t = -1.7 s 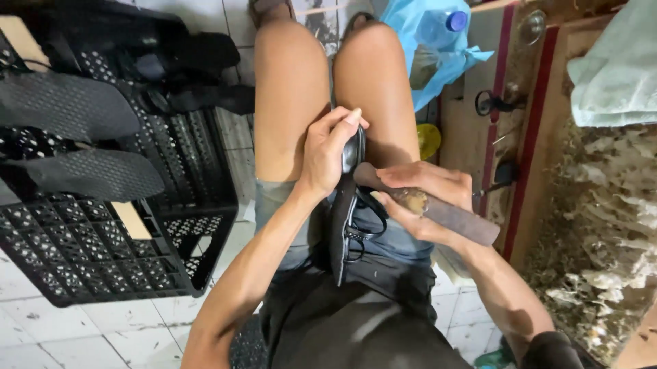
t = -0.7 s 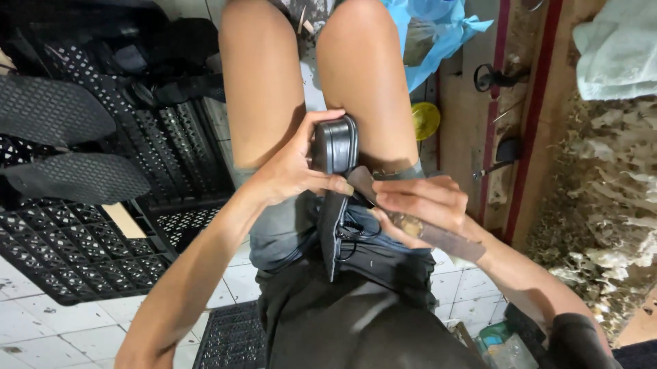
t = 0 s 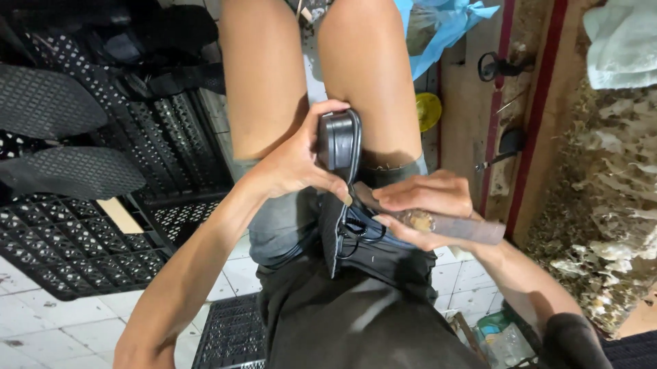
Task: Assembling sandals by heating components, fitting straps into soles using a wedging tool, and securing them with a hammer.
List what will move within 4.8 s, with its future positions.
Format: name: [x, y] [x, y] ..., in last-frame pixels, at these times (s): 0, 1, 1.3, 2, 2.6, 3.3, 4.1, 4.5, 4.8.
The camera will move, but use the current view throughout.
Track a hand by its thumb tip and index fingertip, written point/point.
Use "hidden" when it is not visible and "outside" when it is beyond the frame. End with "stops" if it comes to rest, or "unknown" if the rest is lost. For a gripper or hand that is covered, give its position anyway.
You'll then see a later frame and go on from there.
black strappy heeled sandal: [339, 190] [316, 252] [330, 185] [342, 174] [350, 156] [357, 192] [349, 184] [350, 189] [345, 186]
hammer with long metal head and dark handle: [421, 219] [442, 250] [458, 253] [443, 217] [454, 196] [452, 220] [432, 199] [433, 233] [427, 233]
left hand: [348, 205]/[345, 110] [312, 188]/[323, 164] [295, 215]/[292, 182] [353, 195]/[340, 138] [360, 187]/[340, 133] [367, 198]/[334, 125] [360, 203]/[342, 129] [357, 220]/[342, 128] [356, 211]/[339, 134]
right hand: [381, 217]/[382, 208] [397, 273]/[412, 227] [404, 260]/[447, 223] [409, 210]/[412, 194] [406, 207]/[407, 182] [417, 217]/[417, 200] [388, 206]/[390, 192] [398, 232]/[398, 212] [391, 228]/[390, 217]

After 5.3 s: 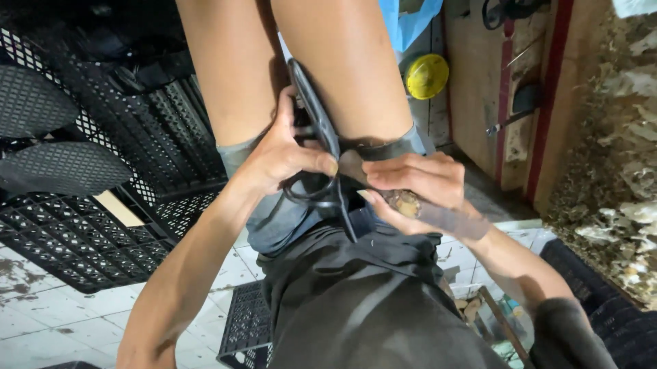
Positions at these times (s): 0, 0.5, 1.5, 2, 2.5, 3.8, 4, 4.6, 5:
black strappy heeled sandal: [325, 152] [325, 161] [291, 159] [353, 214] [341, 203] [338, 157] [349, 164] [353, 168] [319, 163]
hammer with long metal head and dark handle: [408, 203] [409, 174] hidden hidden hidden hidden hidden hidden hidden
left hand: [343, 180]/[313, 96] [332, 159]/[307, 98] [260, 128]/[253, 72] [316, 221]/[311, 168] [245, 180]/[248, 155] [343, 191]/[329, 170] [347, 194]/[337, 170] [349, 206]/[332, 167] [347, 257]/[281, 138]
right hand: [368, 200]/[366, 187] [364, 174]/[365, 158] outside [362, 213]/[358, 162] [451, 251]/[391, 159] [403, 181]/[412, 159] [360, 219]/[375, 167] [377, 186]/[381, 189] [370, 221]/[381, 182]

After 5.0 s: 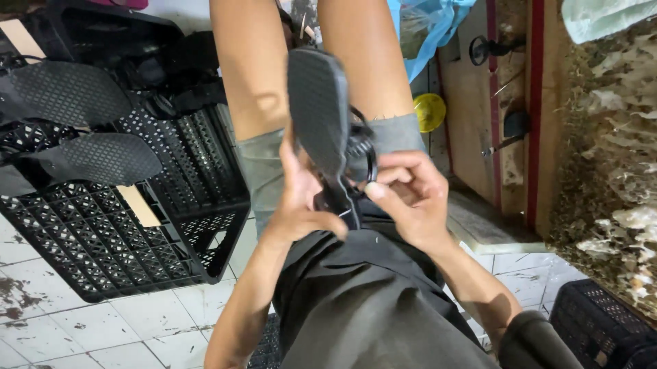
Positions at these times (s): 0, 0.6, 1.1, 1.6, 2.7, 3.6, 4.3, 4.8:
black strappy heeled sandal: [328, 138] [304, 158] [311, 163] [316, 162] [317, 125] [304, 119] [305, 125] [314, 131]
left hand: [350, 221]/[298, 120] [322, 231]/[349, 163] [268, 204]/[349, 175] [256, 193]/[344, 166] [306, 120]/[298, 100] [333, 144]/[334, 137] [329, 173]/[326, 184] [262, 167]/[265, 170]
right hand: [371, 191]/[380, 159] [359, 196]/[380, 153] [370, 201]/[396, 159] [354, 207]/[382, 162] [347, 125]/[344, 85] [325, 110]/[319, 89] [333, 95]/[329, 84] [360, 132]/[363, 82]

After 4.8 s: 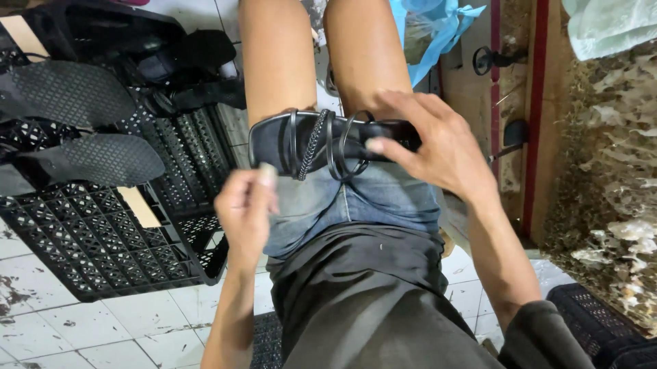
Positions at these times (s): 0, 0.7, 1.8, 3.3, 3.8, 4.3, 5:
black strappy heeled sandal: [328, 144] [295, 151] [295, 131] [337, 116] [339, 93] [356, 114] [376, 116]
black strappy heeled sandal: hidden hidden hidden hidden outside [218, 46] outside
left hand: [274, 177]/[276, 179] [258, 173]/[332, 156] [291, 172]/[317, 122] [274, 98]/[267, 114] [257, 58]/[229, 26] [149, 73]/[235, 42] [377, 163]/[336, 47]
right hand: [373, 146]/[380, 97] [366, 212]/[375, 194] [363, 239]/[384, 184] outside outside [404, 155]/[414, 98] [357, 93]/[438, 23]

